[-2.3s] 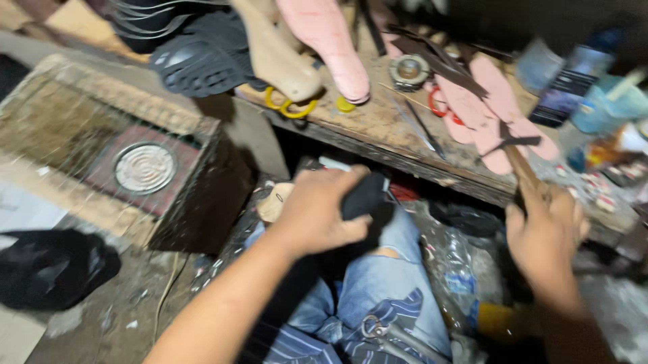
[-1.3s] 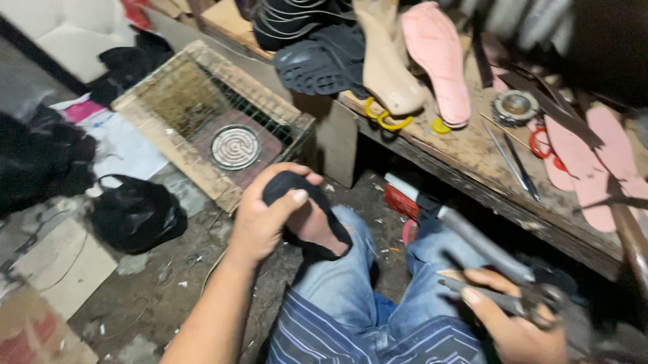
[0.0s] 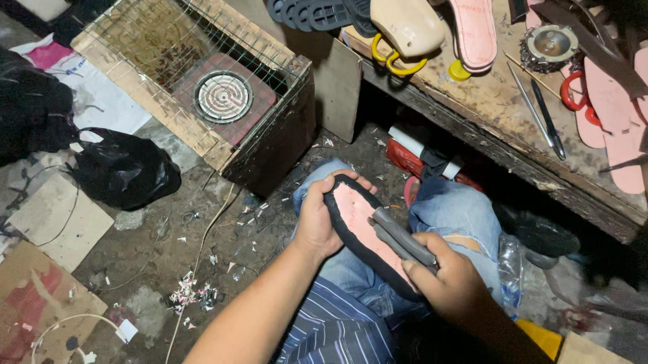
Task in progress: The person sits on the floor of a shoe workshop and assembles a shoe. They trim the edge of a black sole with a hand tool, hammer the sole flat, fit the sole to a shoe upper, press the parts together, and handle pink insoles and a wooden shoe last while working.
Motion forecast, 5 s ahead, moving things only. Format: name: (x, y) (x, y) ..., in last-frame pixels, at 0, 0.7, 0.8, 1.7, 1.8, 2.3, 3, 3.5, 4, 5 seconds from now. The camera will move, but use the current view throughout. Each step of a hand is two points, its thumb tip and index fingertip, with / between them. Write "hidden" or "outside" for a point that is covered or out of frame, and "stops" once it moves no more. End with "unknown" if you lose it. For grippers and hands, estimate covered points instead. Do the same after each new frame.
black shoe on wooden last: (370, 238) (380, 236) (380, 232) (384, 231) (385, 229) (381, 221) (384, 234) (380, 236) stops
grey-handled pincers: (407, 243) (400, 210) (396, 203) (411, 210) (409, 208) (390, 203) (412, 217) (386, 204) (365, 203) (355, 217)
left hand: (332, 179)/(357, 176) (340, 174)/(366, 180) (342, 173)/(368, 179) (349, 169)/(373, 174) (348, 169)/(371, 174) (351, 171)/(375, 177) (354, 171)/(376, 175) (349, 168)/(372, 174) (348, 166)/(371, 175) (345, 168)/(367, 175)
right hand: (408, 263)/(407, 245) (419, 230)/(425, 221) (409, 221)/(420, 214) (420, 230)/(430, 225) (414, 228)/(426, 224) (415, 219)/(426, 213) (415, 238)/(427, 239) (369, 218)/(379, 197) (366, 208)/(378, 186) (367, 213)/(369, 192)

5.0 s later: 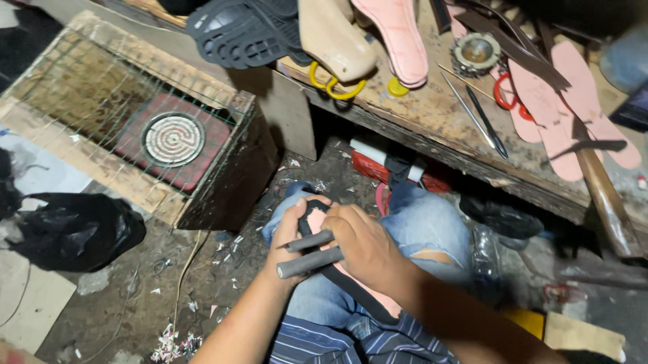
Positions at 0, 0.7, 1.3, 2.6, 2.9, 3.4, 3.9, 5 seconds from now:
black shoe on wooden last: (346, 268) (351, 261) (348, 257) (284, 206) (259, 205) (317, 237) (361, 231) (284, 275)
grey-handled pincers: (314, 254) (345, 215) (499, 76) (434, 212) (445, 287) hidden hidden (469, 249)
left hand: (300, 200)/(324, 203) (301, 201)/(326, 203) (316, 210)/(328, 201) (303, 224)/(274, 172) (247, 197)/(252, 172) (294, 228)/(320, 192) (309, 221)/(354, 201) (268, 270)/(274, 233)
right hand: (329, 244)/(325, 225) (350, 222)/(351, 202) (467, 90)/(481, 85) (429, 228)/(449, 200) (448, 302)/(451, 272) (432, 276)/(385, 264) (423, 257)/(377, 280) (478, 275)/(476, 260)

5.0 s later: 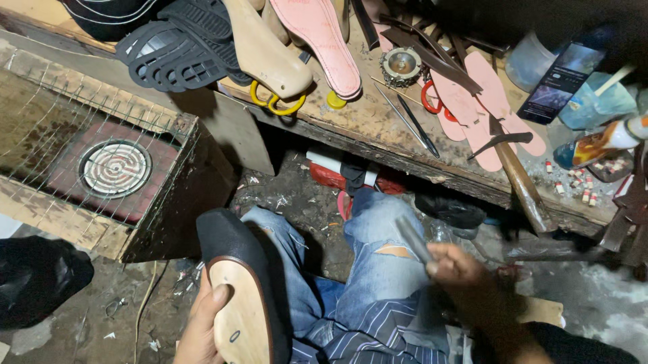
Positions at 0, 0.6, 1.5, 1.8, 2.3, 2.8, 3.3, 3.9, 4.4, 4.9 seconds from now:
black shoe on wooden last: (241, 293) (256, 266) (263, 255) (270, 313) (255, 284) (263, 253) (270, 251) (267, 250) (265, 253) (223, 298)
grey-handled pincers: (417, 243) (421, 119) stops
black strap with brown edging: (437, 61) (437, 61) (391, 63) (254, 218) (131, 270) (83, 273) (91, 191) (66, 189) (27, 237) (138, 304)
left hand: (223, 290)/(228, 252) (250, 262)/(238, 243) (260, 250)/(217, 215) (255, 223)/(261, 207) (139, 253)/(164, 243) (81, 241)/(90, 245) (99, 179)/(89, 173) (37, 191)/(53, 185) outside/(11, 227) (138, 310)/(156, 290)
right hand: (428, 266)/(426, 253) (423, 132)/(438, 111) (410, 114)/(414, 104) (313, 238)/(303, 215) (295, 287)/(278, 258) (269, 296)/(255, 298) (266, 293)/(257, 291) (266, 293)/(259, 287) (263, 301)/(256, 293) (227, 292)/(213, 250)

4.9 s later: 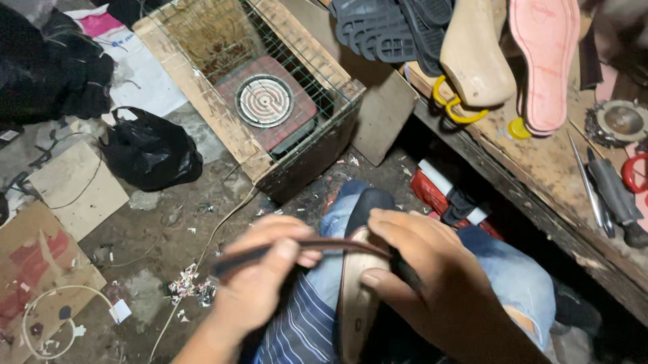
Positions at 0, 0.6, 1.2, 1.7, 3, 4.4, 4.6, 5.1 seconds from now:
black shoe on wooden last: (362, 278) (372, 281) (369, 282) (383, 300) (364, 297) (425, 279) (423, 278) (424, 273)
black strap with brown edging: (304, 247) (352, 273) (364, 262) (371, 307) (360, 307) (415, 294) (415, 294) (419, 289)
left hand: (288, 247)/(304, 237) (327, 231)/(338, 242) (338, 266)/(346, 268) (338, 290)/(354, 287) (327, 291)/(385, 320) (416, 309)/(421, 242) (417, 306)/(421, 241) (417, 300)/(424, 244)
right hand: (373, 277)/(378, 232) (432, 329)/(421, 342) (403, 281)/(393, 288) (424, 312)/(408, 309) (402, 327)/(394, 321) (438, 254)/(434, 242) stops

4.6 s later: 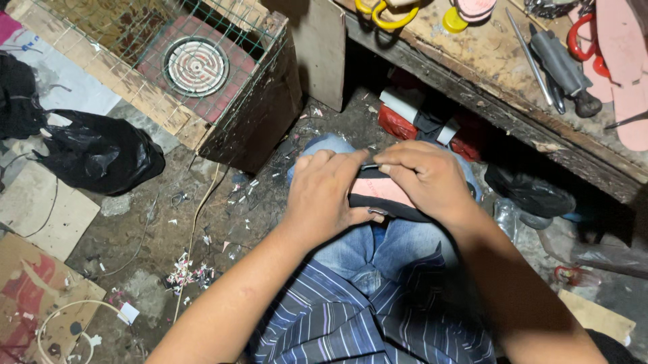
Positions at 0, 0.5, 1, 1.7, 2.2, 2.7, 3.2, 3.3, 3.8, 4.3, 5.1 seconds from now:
black shoe on wooden last: (377, 192) (379, 188) (378, 186) (379, 187) (378, 188) (383, 185) (386, 186) (390, 186) (402, 177) (399, 180) (396, 178)
wooden-handled hammer: (632, 120) (632, 120) (632, 120) (632, 120) (632, 120) (632, 120) (632, 120) (632, 120) (632, 120) outside (490, 227)
black strap with brown edging: (375, 211) (379, 206) (380, 200) (384, 197) (378, 199) (387, 198) (374, 175) (374, 178) (382, 169) (378, 179) (381, 178)
left hand: (379, 222)/(366, 156) (379, 217)/(372, 159) (377, 214)/(373, 159) (382, 211)/(372, 178) (372, 205)/(367, 196) (377, 198)/(370, 188) (373, 202)/(369, 171) (372, 200)/(373, 168) (373, 185)/(373, 170) (370, 188)/(367, 172) (381, 200)/(371, 163)
right hand: (387, 168)/(381, 159) (392, 166)/(384, 158) (404, 176)/(385, 165) (394, 189)/(380, 174) (402, 188)/(385, 178) (402, 184)/(388, 174) (387, 205)/(383, 182) (388, 204)/(383, 183) (380, 188)/(382, 180) (594, 186)/outside (452, 252)/(465, 209)

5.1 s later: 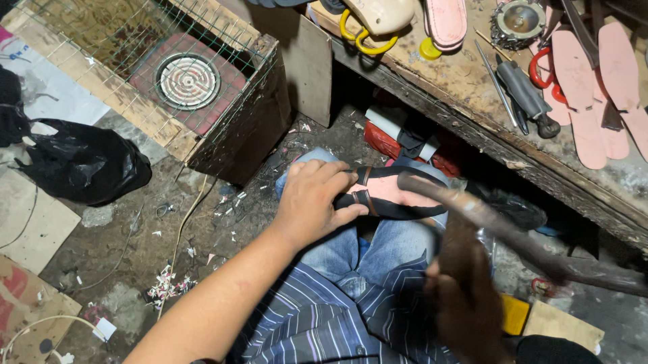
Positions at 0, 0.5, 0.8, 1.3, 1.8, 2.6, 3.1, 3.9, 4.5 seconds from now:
black shoe on wooden last: (377, 192) (373, 195) (376, 192) (381, 194) (379, 177) (351, 175) (322, 188) (313, 167) (314, 163)
wooden-handled hammer: (458, 238) (404, 225) (398, 222) (495, 186) (615, 171) (644, 179) (644, 179) hidden hidden
black strap with brown edging: (363, 192) (359, 187) (358, 191) (356, 193) (353, 196) (351, 157) (325, 158) (312, 154) (313, 157)
left hand: (364, 213)/(354, 178) (362, 216)/(346, 165) (364, 212)/(347, 162) (362, 219)/(367, 167) (367, 215)/(358, 153) (338, 173)/(374, 167) (295, 169)/(343, 179) (288, 169)/(332, 174) (297, 168)/(335, 173)
right hand: (429, 262)/(441, 222) (420, 264)/(432, 228) (417, 259)/(427, 222) (481, 227)/(507, 197) (587, 201)/(632, 185) (361, 272)/(401, 206) (394, 241)/(399, 195) outside outside

